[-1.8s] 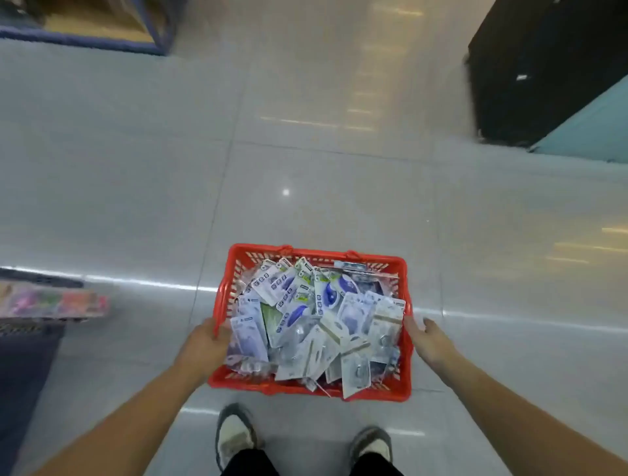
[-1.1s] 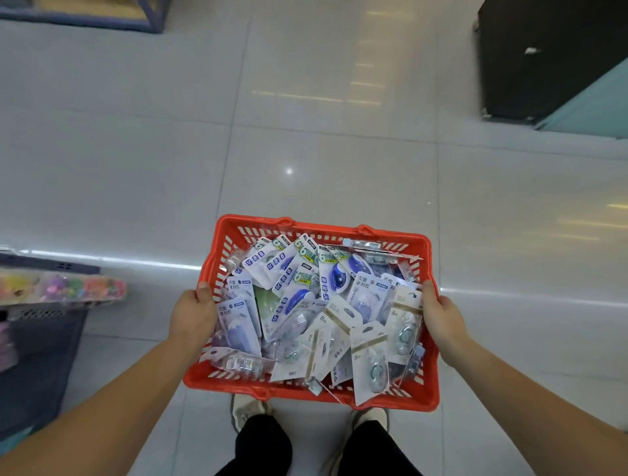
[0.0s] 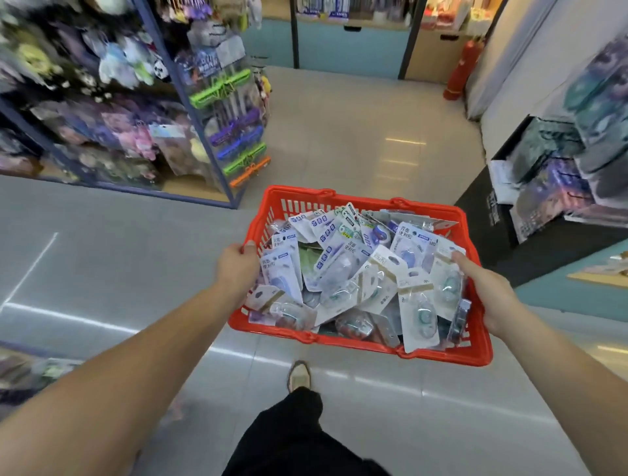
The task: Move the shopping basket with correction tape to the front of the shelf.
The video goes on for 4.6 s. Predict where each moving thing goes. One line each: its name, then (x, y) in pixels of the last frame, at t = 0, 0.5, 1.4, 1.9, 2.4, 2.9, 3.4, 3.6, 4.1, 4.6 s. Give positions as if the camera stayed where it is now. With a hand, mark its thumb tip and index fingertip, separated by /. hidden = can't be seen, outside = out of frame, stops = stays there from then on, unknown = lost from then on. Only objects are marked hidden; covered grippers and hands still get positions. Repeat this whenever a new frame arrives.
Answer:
red shopping basket: (361, 275) (387, 114) outside outside outside outside outside outside outside outside
white and gold Deli correction tape pack: (448, 280) (447, 135) outside outside outside outside outside outside outside outside
white and gold Deli correction tape pack: (419, 312) (424, 156) outside outside outside outside outside outside outside outside
light blue correction tape pack: (412, 249) (417, 117) outside outside outside outside outside outside outside outside
white and gold Deli correction tape pack: (343, 297) (366, 147) outside outside outside outside outside outside outside outside
white and gold Deli correction tape pack: (380, 280) (395, 128) outside outside outside outside outside outside outside outside
left hand: (252, 240)/(257, 256) (295, 113)/(300, 127) outside/(307, 3) outside outside outside outside outside outside outside
right hand: (450, 253)/(451, 267) (451, 108)/(449, 131) outside outside outside outside outside outside outside outside

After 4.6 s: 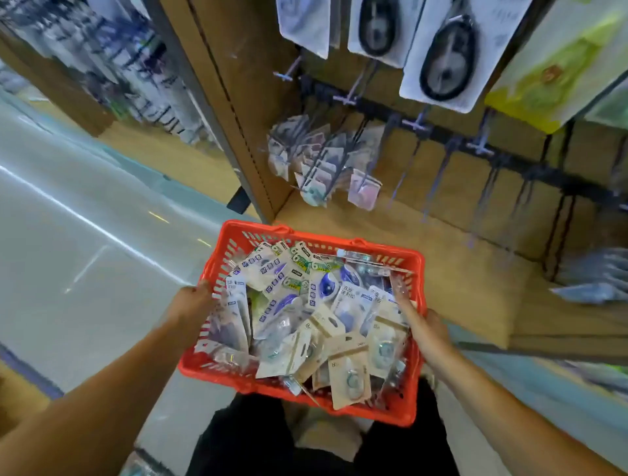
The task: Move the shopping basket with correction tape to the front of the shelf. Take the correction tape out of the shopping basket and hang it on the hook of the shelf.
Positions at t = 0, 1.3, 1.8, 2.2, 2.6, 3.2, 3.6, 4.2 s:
red shopping basket: (309, 320) (339, 327) (337, 339) stops
teal correction tape pack: hidden hidden hidden hidden (367, 351) (365, 346) (370, 335) (375, 280)
white and gold Deli correction tape pack: (386, 341) (374, 346) (369, 346) (369, 346) (373, 334) (372, 327) (372, 313) (371, 258)
white and gold Deli correction tape pack: (349, 371) (353, 351) (350, 351) (349, 355) (348, 339) (355, 328) (355, 319) (354, 273)
light blue correction tape pack: (351, 307) (364, 321) (362, 318) (362, 318) (362, 318) hidden hidden hidden
white and gold Deli correction tape pack: (286, 354) (326, 335) (325, 342) (325, 342) (325, 342) (325, 342) (325, 342) hidden
white and gold Deli correction tape pack: (316, 342) (342, 338) (342, 351) (342, 351) (342, 351) (342, 351) (342, 351) hidden
left hand: (206, 277)/(212, 306) (293, 287)/(292, 294) (329, 305)/(332, 306) (358, 356)/(358, 331) (353, 336)/(356, 320) (359, 321)/(361, 319) (367, 333)/(367, 308) (369, 281)/(366, 257)
right hand: (400, 290)/(394, 310) (385, 323)/(380, 332) (367, 334)/(379, 320) (366, 356)/(380, 321) (373, 341)/(382, 331) (370, 330)/(374, 321) (369, 316)/(376, 303) (372, 285)/(378, 260)

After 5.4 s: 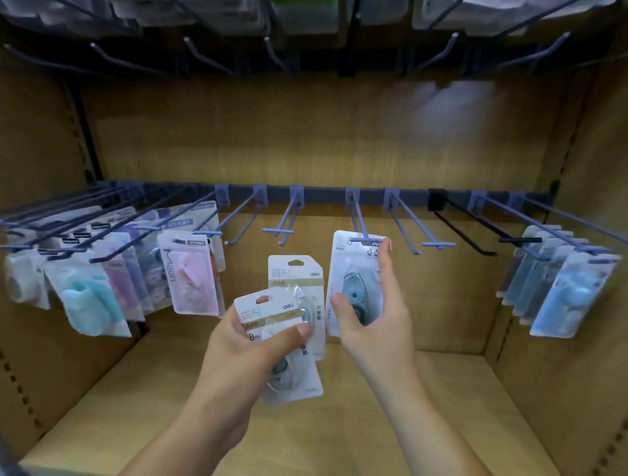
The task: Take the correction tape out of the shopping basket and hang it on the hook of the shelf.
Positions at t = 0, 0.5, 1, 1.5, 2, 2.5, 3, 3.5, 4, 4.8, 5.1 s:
teal correction tape pack: (356, 285) (364, 271) (374, 265) stops
white and gold Deli correction tape pack: (298, 299) (284, 292) (249, 293) (214, 276) (227, 271) (230, 269) (249, 261) (249, 261) hidden hidden hidden
white and gold Deli correction tape pack: (280, 345) (268, 341) (174, 344) (156, 351) (172, 324) (173, 321) (203, 296) (242, 266) (238, 249) stops
left hand: (307, 335)/(290, 301) (293, 329)/(273, 296) (194, 307)/(179, 294) (175, 309)/(153, 325) (200, 350)/(173, 290) (194, 354)/(170, 308) (216, 322)/(196, 262) (253, 284)/(235, 240) (210, 471)/(211, 435) outside outside
right hand: (334, 297)/(384, 238) (352, 288)/(368, 259) (245, 288)/(255, 279) (212, 283)/(239, 237) (226, 273)/(246, 237) (230, 276)/(245, 240) (257, 261)/(259, 248) (259, 280)/(259, 266) (236, 441)/(249, 407) outside outside

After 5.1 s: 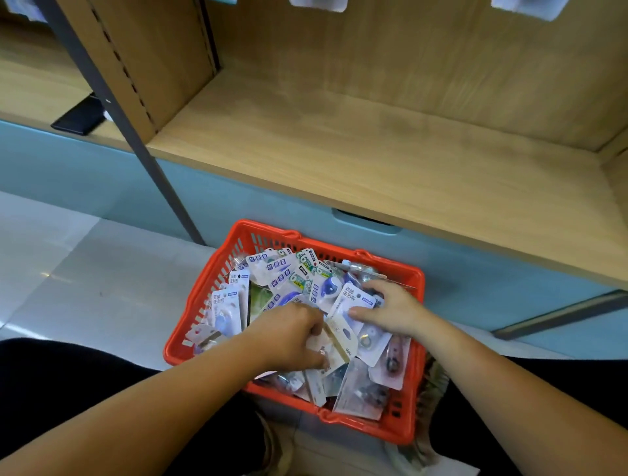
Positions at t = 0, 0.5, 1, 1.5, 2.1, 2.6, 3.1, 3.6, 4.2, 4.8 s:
light blue correction tape pack: (350, 306) (365, 286) (371, 186) outside outside outside outside outside outside outside
white correction tape pack with blue logo: (372, 336) (390, 315) (412, 225) (456, 5) outside outside outside hidden hidden hidden
left hand: (326, 359)/(316, 333) (332, 337)/(320, 317) (388, 233)/(381, 212) outside outside outside outside outside outside (299, 244)/(301, 221)
right hand: (349, 313)/(359, 289) (389, 279)/(386, 271) (412, 165)/(422, 140) (432, 13)/outside outside outside outside outside outside (326, 269)/(337, 258)

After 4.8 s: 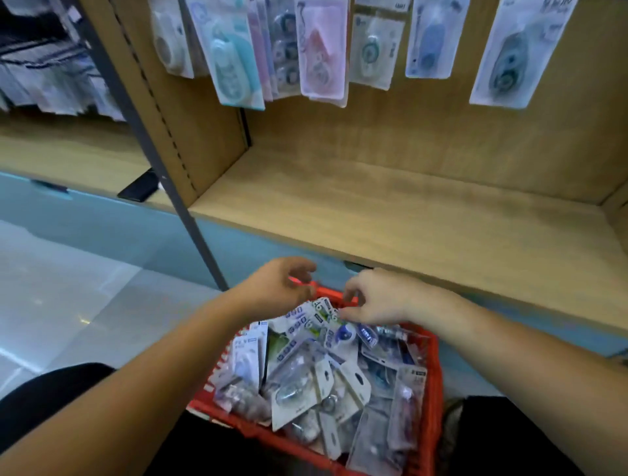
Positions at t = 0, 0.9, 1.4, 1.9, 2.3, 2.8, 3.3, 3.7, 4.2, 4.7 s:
white correction tape pack with blue logo: hidden (305, 348) (291, 319) (291, 267) (341, 194) (409, 87) (438, 31) stops
dark blue correction tape pack with green label: hidden (324, 329) (306, 295) (340, 242) (391, 177) (495, 97) (524, 79) (561, 71) outside outside
left hand: (312, 293)/(314, 272) (313, 366)/(292, 331) (295, 317)/(295, 298) (289, 254)/(293, 250) (342, 183)/(343, 166) (408, 113)/(395, 29) (438, 53)/outside (428, 73)/(430, 1) outside outside
right hand: (335, 316)/(346, 306) (319, 351)/(323, 311) (308, 297)/(309, 289) (340, 235)/(335, 223) (394, 145)/(383, 143) (482, 89)/(526, 42) (516, 72)/(561, 22) (556, 68)/outside outside outside

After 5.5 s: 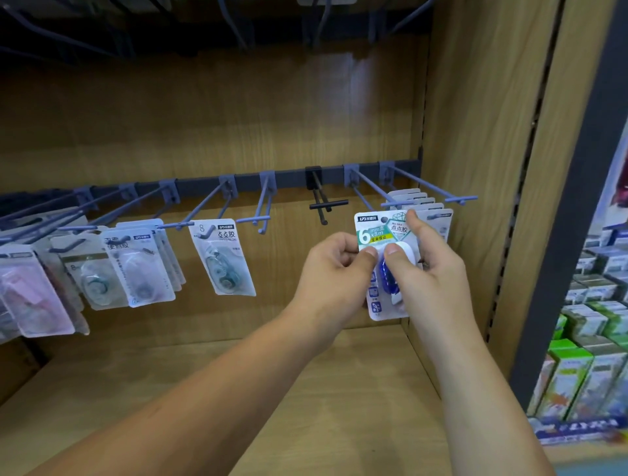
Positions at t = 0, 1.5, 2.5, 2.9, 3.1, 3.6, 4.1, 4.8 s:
dark blue correction tape pack with green label: (389, 265) hidden hidden hidden hidden hidden (292, 280) (292, 280)
white and gold Deli correction tape pack: outside outside outside outside outside outside outside (20, 345)
left hand: (369, 249)/(372, 257) outside outside outside outside outside outside outside/(16, 374)
right hand: (389, 246)/(409, 207) outside outside outside outside outside outside (6, 371)/(31, 316)

